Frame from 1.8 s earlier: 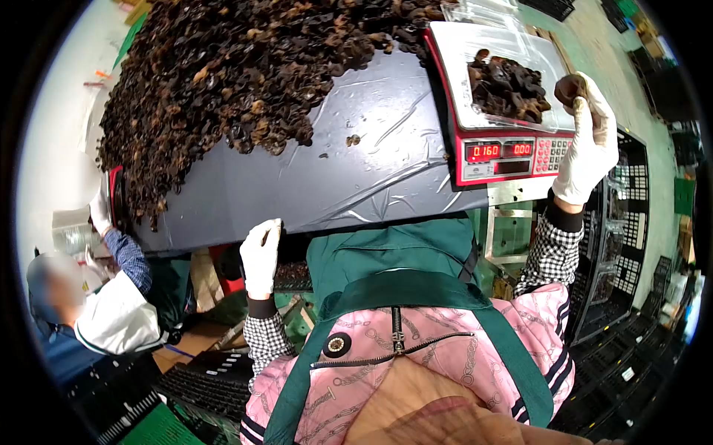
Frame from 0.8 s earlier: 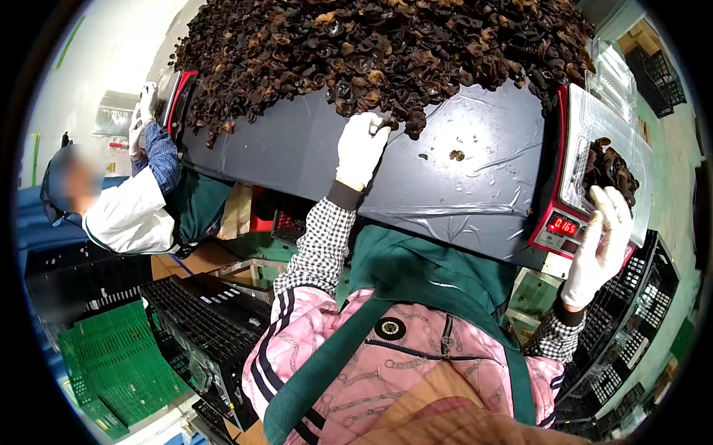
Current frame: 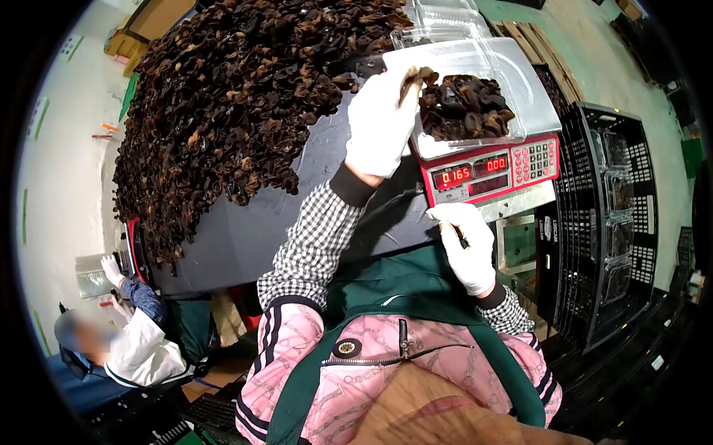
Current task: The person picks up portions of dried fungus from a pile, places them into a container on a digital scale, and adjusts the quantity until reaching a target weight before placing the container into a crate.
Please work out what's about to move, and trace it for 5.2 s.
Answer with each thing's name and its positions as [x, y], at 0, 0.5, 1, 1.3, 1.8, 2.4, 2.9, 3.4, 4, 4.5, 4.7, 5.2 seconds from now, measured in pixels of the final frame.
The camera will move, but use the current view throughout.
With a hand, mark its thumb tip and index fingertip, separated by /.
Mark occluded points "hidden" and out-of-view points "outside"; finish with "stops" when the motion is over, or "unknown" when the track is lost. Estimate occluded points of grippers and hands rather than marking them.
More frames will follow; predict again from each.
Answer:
clear plastic clamshell container: [460, 98] [460, 98] [460, 98] [460, 98] [460, 98] [460, 98] [460, 98] [460, 98] [459, 97] [463, 109] [462, 115] [551, 135]
brown fungus piece: hidden hidden hidden hidden [292, 146] [316, 149] [408, 105] hidden hidden hidden hidden hidden
left hand: [414, 86]/[411, 68] [408, 44]/[402, 43] [394, 33]/[386, 35] [339, 60]/[337, 47] [295, 152]/[285, 141] [303, 140]/[320, 137] [406, 103]/[407, 90] [400, 69]/[397, 64] [396, 5]/[403, 13] [425, 137]/[409, 95] [429, 132]/[431, 116] [526, 184]/[510, 129]
right hand: [444, 225]/[438, 212] [481, 223]/[476, 210] [532, 200]/[531, 181] [533, 201]/[529, 184] [479, 204]/[469, 187] [475, 208]/[465, 193] [478, 208]/[468, 192] [492, 206]/[485, 189] [536, 163]/[532, 144] [524, 131]/[513, 125] [526, 134]/[516, 129] [600, 192]/[582, 166]

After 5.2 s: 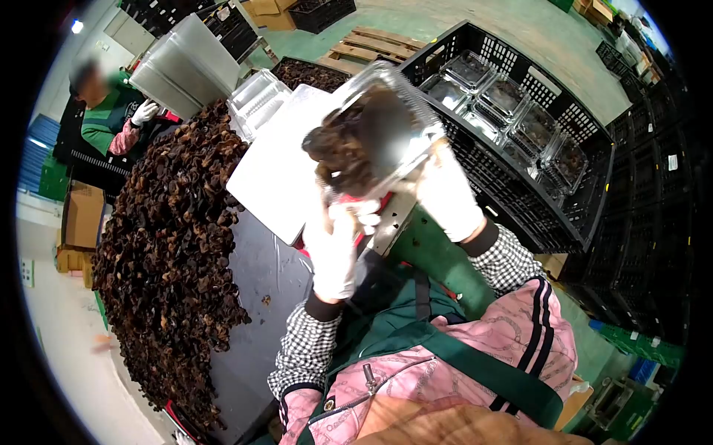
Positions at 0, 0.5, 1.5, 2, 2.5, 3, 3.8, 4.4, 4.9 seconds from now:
clear plastic clamshell container: [373, 133] [498, 114] hidden hidden hidden hidden hidden hidden hidden
clear plastic clamshell container: hidden [256, 101] [236, 116] [231, 123] [208, 169] [249, 204] [263, 195] stops
large tan fungus piece: hidden hidden hidden hidden hidden hidden [229, 291] [231, 298] [265, 355]
left hand: [351, 210]/[316, 177] [301, 222]/[298, 202] [236, 303]/[231, 295] [236, 273]/[213, 266] [228, 235]/[207, 228] [298, 299]/[278, 281] [295, 280]/[289, 267] [230, 305]/[226, 296] [259, 360]/[262, 347]
right hand: [439, 138]/[408, 135] [514, 111]/[509, 116] [286, 117]/[278, 118] [267, 116]/[262, 107] [266, 158]/[258, 161] [322, 203]/[284, 195] [309, 262]/[294, 280] [307, 303]/[295, 302] [303, 310]/[297, 317]

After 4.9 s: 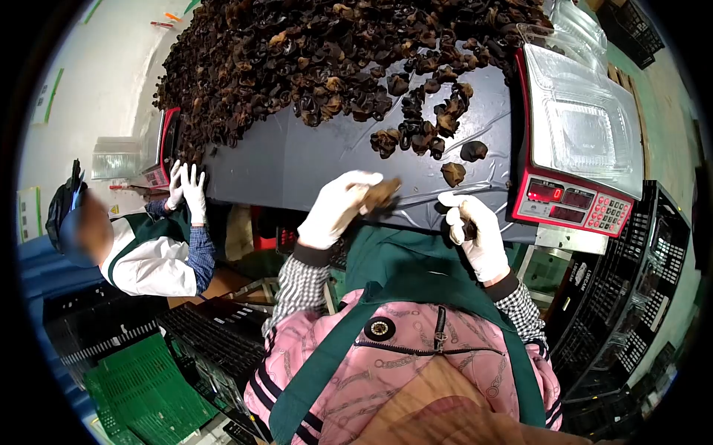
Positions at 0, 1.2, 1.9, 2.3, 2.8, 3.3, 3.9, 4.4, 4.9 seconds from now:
handful of dark fungus: [468, 229] [446, 221] [467, 153] [483, 195] [473, 140] [581, 161] [583, 128] stops
left hand: [366, 189]/[377, 178] [425, 204]/[431, 180] [455, 140]/[457, 128] [428, 176]/[434, 160] [377, 132]/[387, 123] [472, 114]/[478, 100] [499, 141]/[512, 118] [350, 149]/[351, 137] [409, 141]/[407, 133]
right hand: [465, 206]/[446, 200] [453, 213]/[434, 187] [470, 158]/[472, 139] [468, 186]/[475, 182] [471, 139]/[477, 130] [565, 146]/[572, 135] [611, 132]/[626, 116] [454, 168]/[455, 147] [443, 157]/[445, 150]

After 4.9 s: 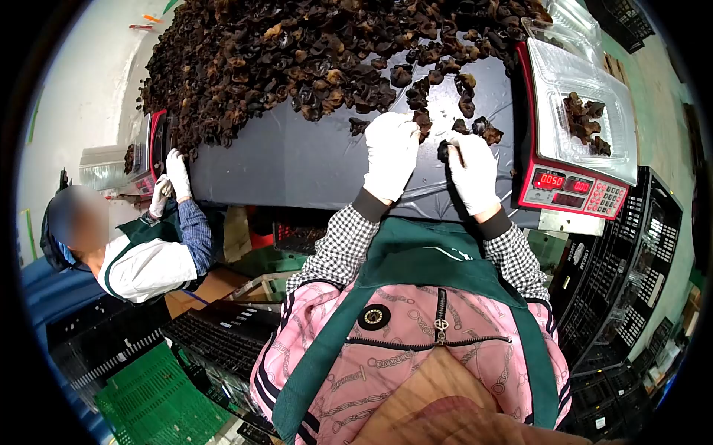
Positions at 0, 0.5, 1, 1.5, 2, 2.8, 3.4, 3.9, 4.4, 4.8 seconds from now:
handful of dark fungus: [449, 152] [460, 173] [469, 206] [479, 200] [481, 190] [482, 170] [484, 189] [588, 184] [601, 125] [596, 129]
left hand: [417, 133]/[415, 126] [417, 175]/[418, 170] [406, 143]/[403, 131] [419, 114]/[425, 97] [412, 101]/[410, 83] [410, 77]/[420, 65] [469, 83]/[483, 81] [570, 116]/[580, 98] [459, 94]/[463, 76] [449, 65]/[440, 49]
right hand: [450, 148]/[452, 141] [481, 162]/[466, 155] [462, 191]/[444, 160] [489, 178]/[478, 183] [485, 167]/[464, 146] [486, 169]/[472, 132] [488, 176]/[475, 164] [585, 179]/[588, 155] [594, 127]/[607, 107] [593, 145]/[608, 123]

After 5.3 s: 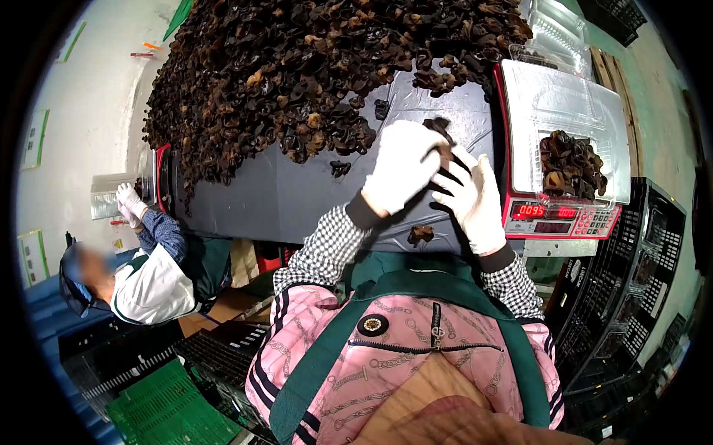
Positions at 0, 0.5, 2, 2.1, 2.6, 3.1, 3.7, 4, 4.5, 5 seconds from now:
handful of dark fungus: [442, 145] [467, 207] [577, 209] [582, 209] [580, 170] [580, 170] hidden hidden hidden hidden
dark brown fungus piece: hidden hidden hidden hidden [525, 186] [374, 200] [361, 193] [354, 190] stops
handful of dark fungus: hidden hidden hidden hidden hidden hidden [421, 228] [443, 208] [455, 255] [452, 253]
left hand: [439, 154]/[447, 148] [434, 106]/[434, 85] [563, 159]/[570, 141] [562, 174]/[574, 146] [512, 193]/[526, 181] [367, 201]/[372, 189] [383, 165]/[395, 152] [418, 177]/[424, 166] [438, 206]/[446, 191] [448, 238]/[451, 231]
right hand: [484, 158]/[453, 150] [473, 178]/[454, 176] [602, 178]/[594, 148] [609, 179]/[598, 150] [614, 137]/[622, 120] [600, 153]/[615, 133] [431, 231]/[422, 219] [457, 211]/[459, 185] [456, 231]/[437, 231] [467, 225]/[442, 233]

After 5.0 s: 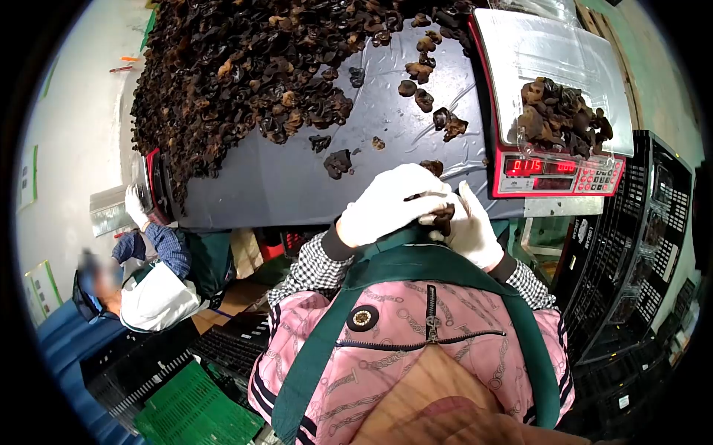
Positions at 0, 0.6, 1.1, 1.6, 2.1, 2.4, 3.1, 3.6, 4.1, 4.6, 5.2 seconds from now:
dark brown fungus piece: [338, 164] [338, 164] [338, 164] [338, 164] [338, 164] [338, 164] [338, 164] [338, 164] [338, 164] [374, 161] [377, 156]
handful of dark fungus: [443, 218] [464, 205] [466, 201] [468, 206] [470, 204] [468, 205] [597, 149] [572, 95] stops
left hand: [435, 201]/[438, 194] [418, 114]/[422, 99] [434, 114]/[430, 108] [433, 75]/[425, 66] [446, 69]/[440, 65] [393, 41]/[390, 36] [550, 99]/[559, 87] [395, 74]/[398, 56] [407, 180]/[416, 166] [355, 145]/[355, 132] [344, 152]/[349, 131]
right hand: [457, 186]/[432, 198] [457, 183]/[442, 153] [471, 173]/[451, 170] [465, 174]/[448, 177] [466, 173]/[445, 173] [461, 172]/[446, 178] [616, 131]/[614, 112] [608, 103]/[613, 80] [435, 161]/[410, 159] [424, 156]/[408, 134] [372, 182]/[362, 169]

